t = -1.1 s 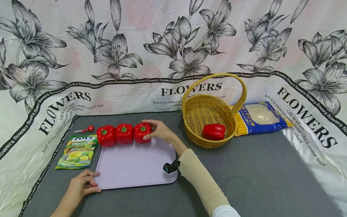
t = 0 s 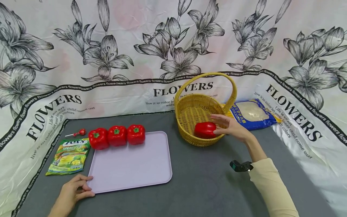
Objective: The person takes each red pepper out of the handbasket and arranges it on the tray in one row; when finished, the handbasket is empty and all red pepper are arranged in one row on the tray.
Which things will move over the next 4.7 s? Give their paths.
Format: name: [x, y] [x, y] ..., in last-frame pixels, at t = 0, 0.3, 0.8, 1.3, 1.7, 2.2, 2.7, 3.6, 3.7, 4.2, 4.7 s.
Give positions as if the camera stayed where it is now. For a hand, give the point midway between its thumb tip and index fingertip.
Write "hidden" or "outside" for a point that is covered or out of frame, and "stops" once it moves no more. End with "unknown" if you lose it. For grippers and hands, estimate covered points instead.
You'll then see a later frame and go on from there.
red bell pepper: [205, 130] [200, 129] [193, 127] [190, 123] [189, 122] [191, 122] [196, 124] [178, 130] [175, 131] [160, 132] [155, 133]
right hand: [215, 123] [208, 121] [201, 123] [193, 120] [193, 119] [195, 118] [200, 119] [184, 125] [180, 126] [165, 127] [158, 128]

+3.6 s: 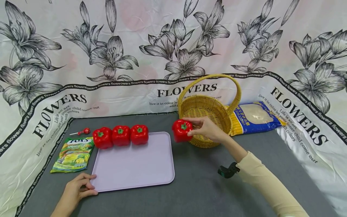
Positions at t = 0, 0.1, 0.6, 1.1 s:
red bell pepper: [182, 131] [179, 132] [164, 132] [159, 134]
right hand: [188, 126] [184, 127] [168, 127] [162, 129]

